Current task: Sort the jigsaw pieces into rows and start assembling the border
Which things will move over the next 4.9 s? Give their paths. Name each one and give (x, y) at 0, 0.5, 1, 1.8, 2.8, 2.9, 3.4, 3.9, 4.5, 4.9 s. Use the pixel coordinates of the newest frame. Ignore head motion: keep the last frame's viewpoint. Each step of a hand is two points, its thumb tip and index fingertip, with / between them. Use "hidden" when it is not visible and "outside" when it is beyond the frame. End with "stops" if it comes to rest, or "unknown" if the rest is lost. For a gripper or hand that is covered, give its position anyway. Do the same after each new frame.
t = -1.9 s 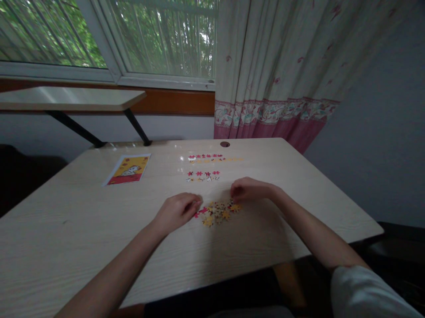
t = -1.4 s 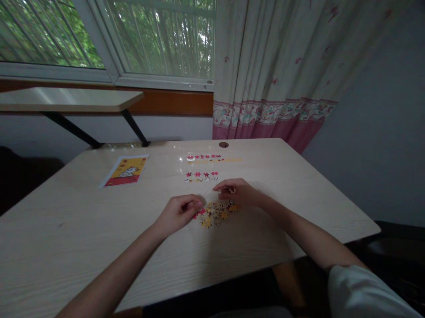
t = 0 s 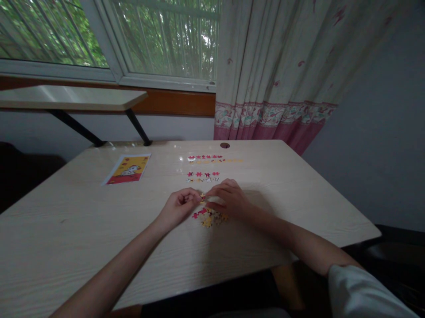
yellow jigsaw piece with dark red mark: (204, 198) (204, 197) (227, 173) (245, 160) stops
white and black jigsaw piece: hidden hidden (233, 201) (233, 201) (233, 201) (233, 201) (232, 199) (209, 201) (204, 202) (218, 179)
left hand: (201, 199)/(199, 203) (202, 199)/(199, 203) (197, 201)/(198, 204) (196, 205)/(198, 206) (195, 205)/(198, 208) (195, 205)/(198, 208) (197, 205)/(199, 209) (205, 208)/(207, 208) (203, 203)/(203, 206) (198, 199)/(201, 199)
right hand: (208, 205)/(207, 198) (207, 204)/(206, 197) (229, 181)/(227, 174) (249, 159)/(248, 156) (240, 180)/(236, 177) (236, 195)/(231, 190) (234, 201)/(233, 198) (212, 201)/(211, 200) (210, 202)/(209, 201) (224, 182)/(222, 182)

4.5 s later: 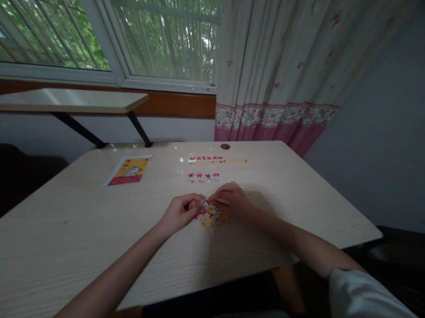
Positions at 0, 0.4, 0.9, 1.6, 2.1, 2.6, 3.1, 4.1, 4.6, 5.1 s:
white and black jigsaw piece: (205, 203) (219, 180) (226, 174) (226, 180) stops
yellow jigsaw piece with small dark spot: hidden hidden hidden hidden (226, 204) (212, 204) (208, 203) (231, 176) (233, 179) (234, 178)
right hand: (211, 204)/(210, 202) (224, 183)/(223, 183) (230, 174)/(229, 174) (231, 183)/(230, 182) (228, 207)/(225, 204) (217, 204)/(216, 204) (216, 206)/(213, 204) (236, 178)/(233, 179) stops

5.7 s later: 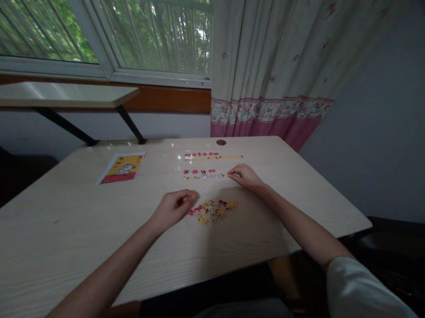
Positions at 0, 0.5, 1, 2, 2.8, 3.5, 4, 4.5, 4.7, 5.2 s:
yellow patterned jigsaw piece: (231, 205) (230, 203) (210, 201) (212, 184) (232, 165) (237, 174) stops
plain yellow jigsaw piece: hidden hidden hidden hidden hidden (203, 200) (204, 202) (204, 200) (217, 181) (226, 171)
left hand: (194, 200)/(196, 201) (194, 199)/(196, 201) (202, 205)/(205, 207) (202, 209)/(202, 208) (197, 215)/(200, 214) (196, 202)/(196, 207) (198, 202)/(195, 210) (196, 202)/(195, 208) (190, 209)/(189, 212) (188, 214)/(189, 212)
right hand: (229, 177)/(228, 176) (232, 206)/(231, 203) (215, 200)/(215, 200) (219, 184)/(219, 185) (239, 166)/(237, 166) (242, 173)/(241, 174) (209, 203)/(210, 200) (211, 198)/(212, 197) (223, 181)/(223, 181) (232, 171)/(232, 171)

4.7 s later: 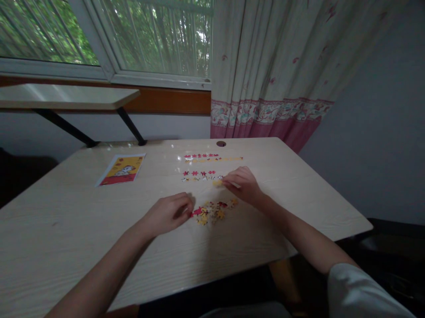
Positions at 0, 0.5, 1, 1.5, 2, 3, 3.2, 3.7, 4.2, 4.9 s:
plain yellow jigsaw piece: (217, 183) (227, 173) (231, 168) (245, 174) stops
red jigsaw piece: (196, 212) (196, 211) (197, 210) (195, 203) (196, 204) (202, 208) (203, 208) (204, 209) (201, 200) (204, 203)
left hand: (190, 211)/(189, 214) (188, 216)/(189, 214) (187, 213)/(190, 212) (187, 205)/(188, 203) (187, 206)/(188, 205) (197, 209)/(196, 213) (197, 209)/(196, 212) (201, 211)/(199, 214) (197, 202)/(197, 202) (202, 205)/(199, 207)
right hand: (223, 183)/(223, 183) (232, 173)/(232, 172) (237, 170)/(236, 169) (250, 175)/(250, 176) (248, 173)/(246, 174) (210, 206)/(209, 207) (211, 205)/(210, 207) (209, 207)/(208, 210) (211, 207)/(212, 209) (209, 206)/(209, 204)

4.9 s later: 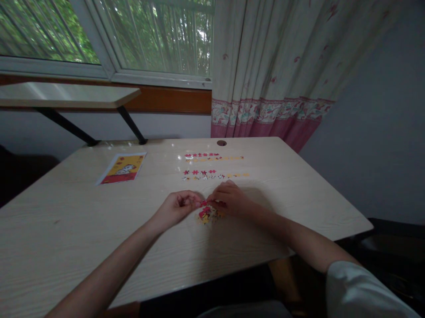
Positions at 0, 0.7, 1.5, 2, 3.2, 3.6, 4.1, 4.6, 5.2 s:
red jigsaw piece: (204, 202) (227, 170) (255, 174) (254, 174) hidden (255, 173) (256, 173) (238, 166) (221, 171)
red jigsaw edge piece: (203, 214) (203, 213) (199, 205) (201, 208) (200, 198) stops
left hand: (202, 204)/(199, 206) (204, 214)/(208, 208) (199, 206)/(201, 205) (202, 208)/(203, 205) (197, 202)/(201, 197) (193, 202)/(203, 198) (193, 203)/(203, 198) (194, 203)/(203, 199) (196, 201)/(198, 199)
right hand: (209, 205)/(209, 203) (233, 171)/(231, 172) (258, 173)/(258, 174) (258, 174)/(257, 175) (241, 175)/(239, 176) (256, 174)/(255, 172) (257, 176)/(257, 175) (239, 168)/(240, 167) (224, 170)/(222, 170)

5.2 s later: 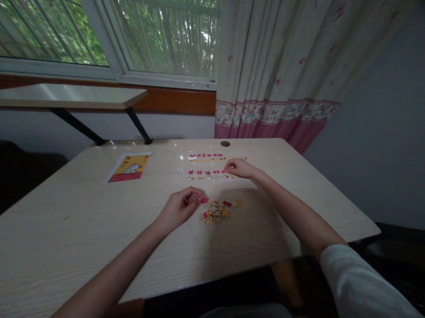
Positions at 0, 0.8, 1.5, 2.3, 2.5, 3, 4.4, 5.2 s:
red jigsaw edge piece: (205, 200) (206, 201) (221, 182) (232, 165) (231, 154) (227, 155) stops
left hand: (201, 201)/(203, 199) (203, 200)/(197, 200) (204, 203)/(205, 202) (208, 219)/(211, 213) (208, 220)/(211, 214) (209, 220)/(213, 214) (209, 207)/(206, 211) (208, 204)/(206, 208)
right hand: (228, 171)/(226, 171) (211, 201)/(211, 200) (226, 182)/(225, 182) (236, 165)/(234, 165) (233, 154)/(233, 154) (231, 154)/(231, 154) (212, 204)/(214, 205) (212, 206)/(211, 199)

